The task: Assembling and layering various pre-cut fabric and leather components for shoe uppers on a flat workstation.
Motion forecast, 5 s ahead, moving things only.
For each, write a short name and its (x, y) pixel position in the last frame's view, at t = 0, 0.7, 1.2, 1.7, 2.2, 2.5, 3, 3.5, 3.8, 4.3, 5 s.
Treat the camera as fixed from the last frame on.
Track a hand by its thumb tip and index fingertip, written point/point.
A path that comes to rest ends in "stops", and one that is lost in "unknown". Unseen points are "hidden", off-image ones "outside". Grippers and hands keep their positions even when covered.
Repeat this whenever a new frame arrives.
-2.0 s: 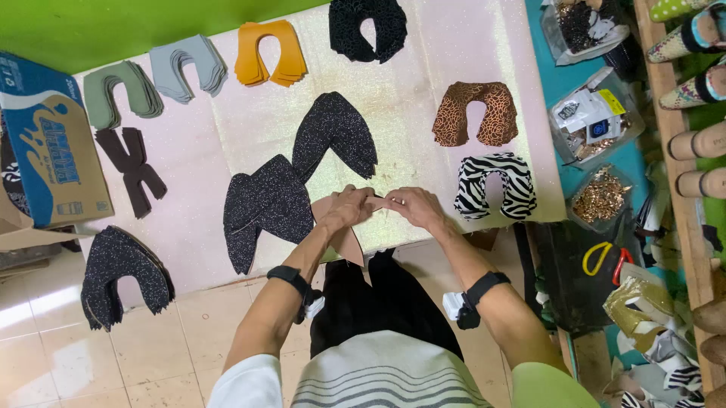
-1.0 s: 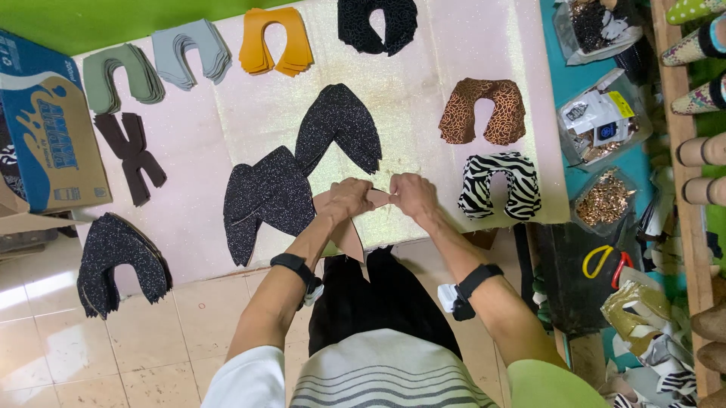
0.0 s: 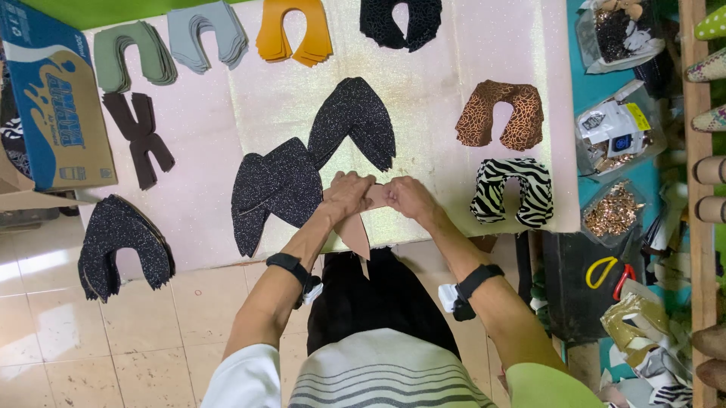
black glitter shoe upper with tan lining: (352, 213) (352, 213) (354, 210) (354, 186) (359, 194) (358, 195) (356, 193) (350, 194) (349, 192) (349, 194) (345, 197)
left hand: (371, 205)/(371, 188) (367, 210)/(365, 194) (359, 202)/(366, 180) (359, 217)/(358, 203) (367, 237)/(372, 217) (374, 238)/(372, 218) stops
right hand: (387, 199)/(387, 197) (383, 203)/(386, 199) (379, 202)/(382, 198) (374, 203)/(382, 185) (375, 220)/(391, 201) (379, 219)/(388, 208) (393, 216)/(396, 205) (365, 192)/(370, 183) (365, 188)/(372, 185) (365, 194)/(371, 190) (355, 202)/(364, 198)

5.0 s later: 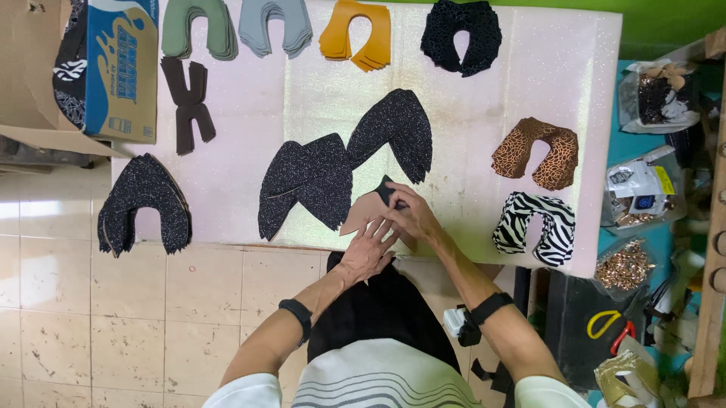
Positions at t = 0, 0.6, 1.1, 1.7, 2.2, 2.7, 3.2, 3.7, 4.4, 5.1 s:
black glitter shoe upper with tan lining: (373, 205) (372, 200) (379, 201) (379, 203) (387, 205) (380, 197) (387, 209) (390, 208) (386, 207) (388, 146)
left hand: (392, 255)/(398, 231) (399, 262)/(400, 228) (387, 244)/(387, 221) (394, 250)/(381, 215) (381, 216)/(378, 188) (370, 225)/(372, 199) (372, 235)/(372, 203) (376, 234)/(380, 194) (383, 208)/(389, 202) (352, 170)/(357, 155)
right hand: (384, 212)/(392, 210) (384, 196)/(392, 189) (393, 241)/(389, 219) (388, 271)/(395, 224) (388, 272)/(394, 225) (374, 249)/(381, 203) (399, 265)/(416, 223) (404, 246)/(420, 217) (405, 213)/(402, 209) (411, 169)/(414, 159)

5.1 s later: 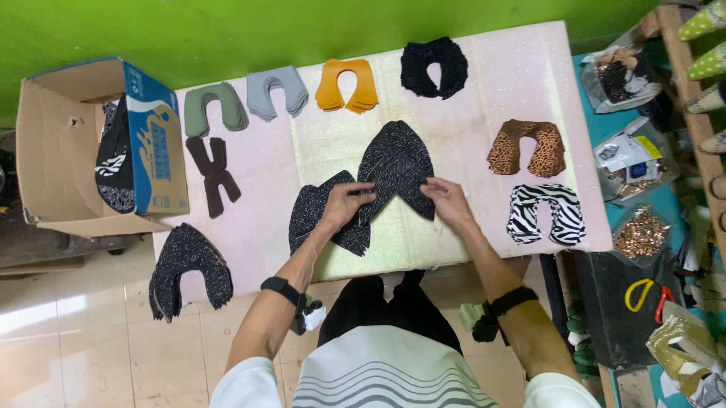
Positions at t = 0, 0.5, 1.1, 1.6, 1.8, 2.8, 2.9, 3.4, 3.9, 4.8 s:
black glitter shoe upper with tan lining: (397, 176) (405, 150) (399, 150) (396, 153) (397, 153) (399, 134) stops
black glitter shoe upper with tan lining: (334, 195) (334, 195) (334, 195) (334, 195) (334, 195) (331, 206) (332, 212) (369, 212) (403, 215) (414, 242)
left hand: (374, 200)/(375, 187) (309, 217)/(299, 200) (340, 194)/(333, 182) (379, 185)/(362, 155) (379, 197)/(377, 156) (320, 221)/(299, 200) (319, 219)/(304, 203) (369, 212)/(369, 202) (402, 221)/(399, 210) (413, 242)/(414, 235)
right hand: (424, 189)/(424, 181) (413, 178)/(426, 166) (425, 165)/(426, 163) (419, 174)/(431, 162) (407, 192)/(425, 159) (348, 217)/(352, 186) (349, 214)/(351, 197) (373, 196)/(370, 198) (405, 212)/(399, 208) (416, 219)/(412, 228)

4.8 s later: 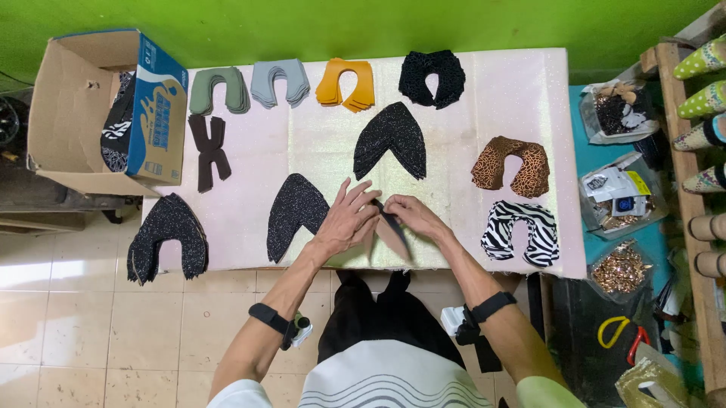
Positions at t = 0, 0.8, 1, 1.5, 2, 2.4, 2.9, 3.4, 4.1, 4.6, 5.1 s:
black glitter shoe upper with tan lining: (380, 224) (373, 225) (376, 219) (378, 222) (373, 223) (377, 222) (370, 212) (363, 202) stops
left hand: (376, 222)/(378, 216) (378, 213)/(374, 209) (366, 231)/(366, 216) (364, 230)/(365, 224) (357, 237)/(366, 226) (367, 238)/(370, 234) (362, 244)/(360, 242) (368, 218)/(355, 224) (400, 226)/(404, 218) (406, 219)/(403, 215) (406, 213)/(409, 211)
right hand: (389, 206)/(385, 215) (391, 219)/(387, 214) (393, 223)/(395, 216) (405, 227)/(404, 222) (388, 223)/(397, 222) (364, 217)/(371, 210) (369, 203)/(381, 206) (377, 253)/(386, 233) (416, 226)/(419, 222) (416, 219)/(423, 223) (417, 227)/(418, 216)

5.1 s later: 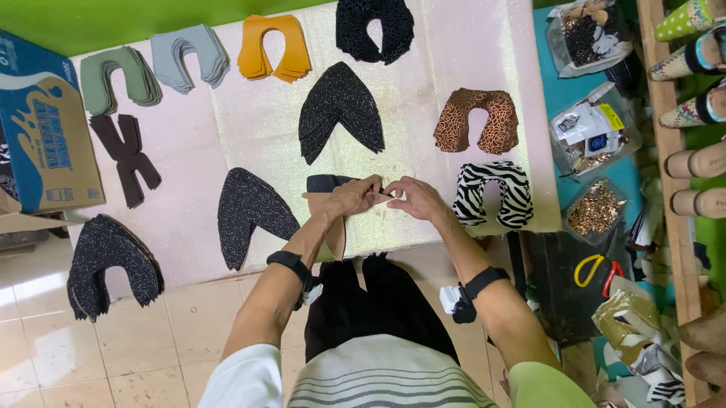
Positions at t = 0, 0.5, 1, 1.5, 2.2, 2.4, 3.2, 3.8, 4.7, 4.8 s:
black glitter shoe upper with tan lining: (327, 197) (327, 197) (328, 198) (327, 197) (333, 199) (332, 201) (335, 203) (335, 203) (342, 199) (343, 198)
left hand: (374, 197)/(376, 193) (380, 200)/(369, 196) (379, 196)/(371, 191) (381, 198)/(370, 197) (364, 204)/(356, 191) (365, 202)/(356, 191) (353, 205)/(350, 190) (350, 202)/(347, 182) (344, 198)/(343, 176) (342, 200)/(343, 176)
right hand: (388, 208)/(388, 194) (387, 199)/(395, 197) (389, 197)/(398, 195) (390, 196)/(393, 194) (388, 195)/(386, 191) (384, 199)/(384, 193) (377, 199)/(377, 194) (364, 203)/(371, 197) (357, 204)/(370, 198) (374, 197)/(383, 193)

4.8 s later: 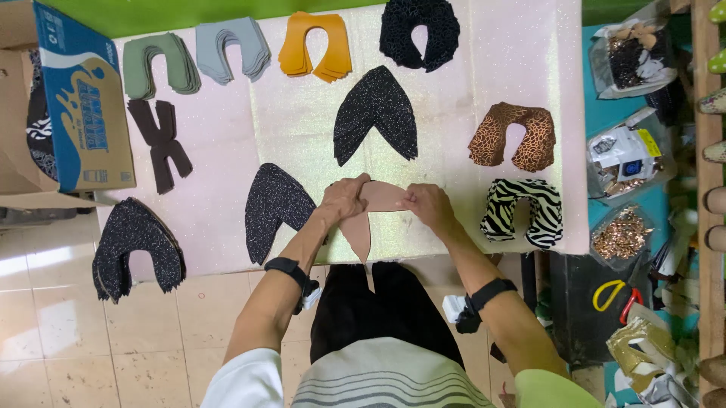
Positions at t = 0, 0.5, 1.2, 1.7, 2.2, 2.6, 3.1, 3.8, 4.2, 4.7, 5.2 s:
left hand: (365, 203)/(368, 179) (365, 190)/(376, 173) (369, 249)/(374, 223) (375, 253)/(382, 225) (366, 242)/(374, 220) (355, 236)/(362, 210) (362, 233)/(360, 197) (350, 220)/(351, 186) (344, 215)/(351, 183) (336, 212)/(354, 184) (357, 216)/(360, 203)
right hand: (397, 203)/(406, 199) (415, 235)/(423, 232) (379, 211)/(385, 187) (385, 205)/(392, 191) (387, 233)/(383, 221) (376, 267)/(381, 220) (361, 253)/(366, 205) (348, 233)/(355, 186) (391, 272)/(401, 222) (338, 291)/(343, 238) (390, 225)/(407, 194)

